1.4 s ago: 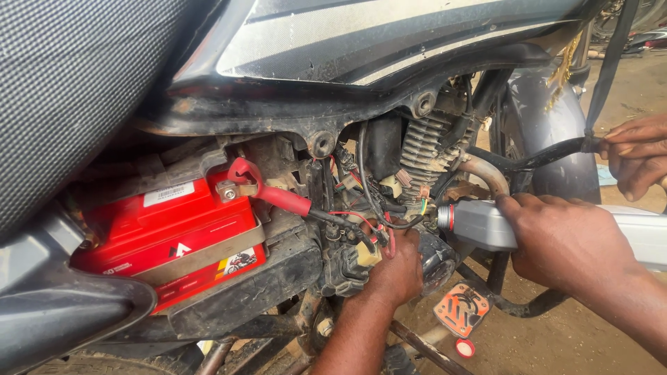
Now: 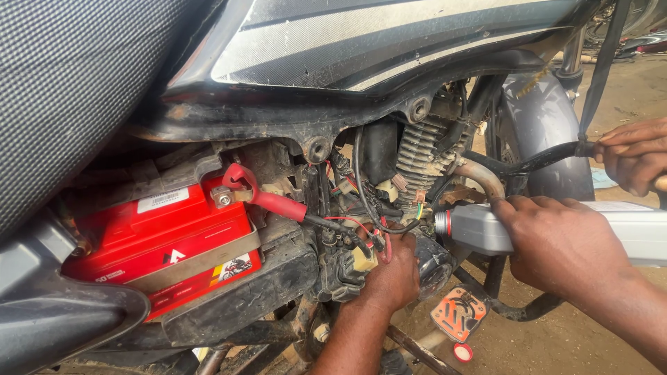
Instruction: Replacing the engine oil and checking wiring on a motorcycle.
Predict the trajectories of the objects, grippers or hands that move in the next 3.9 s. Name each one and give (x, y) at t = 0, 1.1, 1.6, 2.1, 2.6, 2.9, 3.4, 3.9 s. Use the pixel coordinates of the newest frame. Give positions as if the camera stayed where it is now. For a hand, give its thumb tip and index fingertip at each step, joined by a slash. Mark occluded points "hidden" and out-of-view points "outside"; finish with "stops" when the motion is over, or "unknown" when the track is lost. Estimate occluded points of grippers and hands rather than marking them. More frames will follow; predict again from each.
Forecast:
right hand: (530, 244)/(511, 214) (525, 246)/(510, 216) (525, 247)/(507, 213) (513, 260)/(502, 211) (513, 258)/(498, 205) (515, 256)/(494, 199) (512, 256)/(486, 198) (506, 261)/(481, 190)

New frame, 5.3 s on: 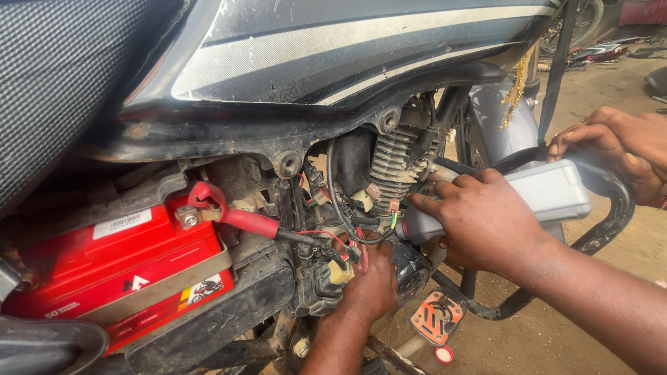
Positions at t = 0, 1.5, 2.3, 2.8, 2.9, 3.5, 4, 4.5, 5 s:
grey plastic engine oil bottle: (500, 205) (490, 180) (481, 179) (474, 175) (475, 175) (468, 174) (472, 176) (473, 176) (468, 179)
light blue rag: hidden hidden hidden hidden hidden hidden (426, 265) (431, 279) (536, 318)
left hand: (389, 276)/(382, 250) (386, 281)/(382, 253) (427, 237)/(401, 195) (430, 233)/(405, 185) (430, 233)/(407, 186) (425, 237)/(395, 186) (428, 235)/(401, 188) stops
right hand: (446, 251)/(413, 197) (440, 238)/(413, 194) (555, 180)/(544, 138) (596, 157)/(589, 138) (588, 156)/(585, 140) (616, 175)/(568, 151) (429, 234)/(431, 221) (426, 254)/(416, 241) (512, 274)/(492, 268)

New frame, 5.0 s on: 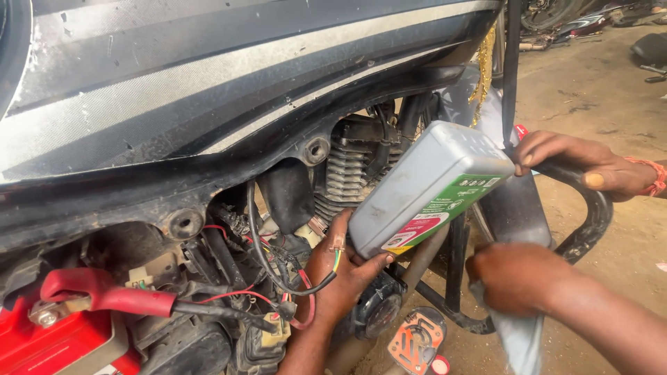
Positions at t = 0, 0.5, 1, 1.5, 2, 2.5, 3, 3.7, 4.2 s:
grey plastic engine oil bottle: (428, 190) (424, 183) (424, 179) (423, 172) (422, 171) (425, 167) (427, 171) stops
left hand: (390, 257)/(358, 209) (386, 255)/(353, 204) (387, 251)/(356, 202) (388, 247)/(348, 196) (386, 246)/(348, 195) (389, 245)/(352, 195) (387, 244)/(353, 194) (392, 246)/(360, 199) (391, 248)/(356, 194)
right hand: (488, 286)/(469, 279) (585, 176)/(531, 165) (587, 173)/(532, 164) (584, 172)/(531, 162) (584, 135)/(558, 130) (620, 170)/(603, 165) (446, 286)/(436, 285) (397, 247)/(399, 232) (397, 247)/(398, 231)

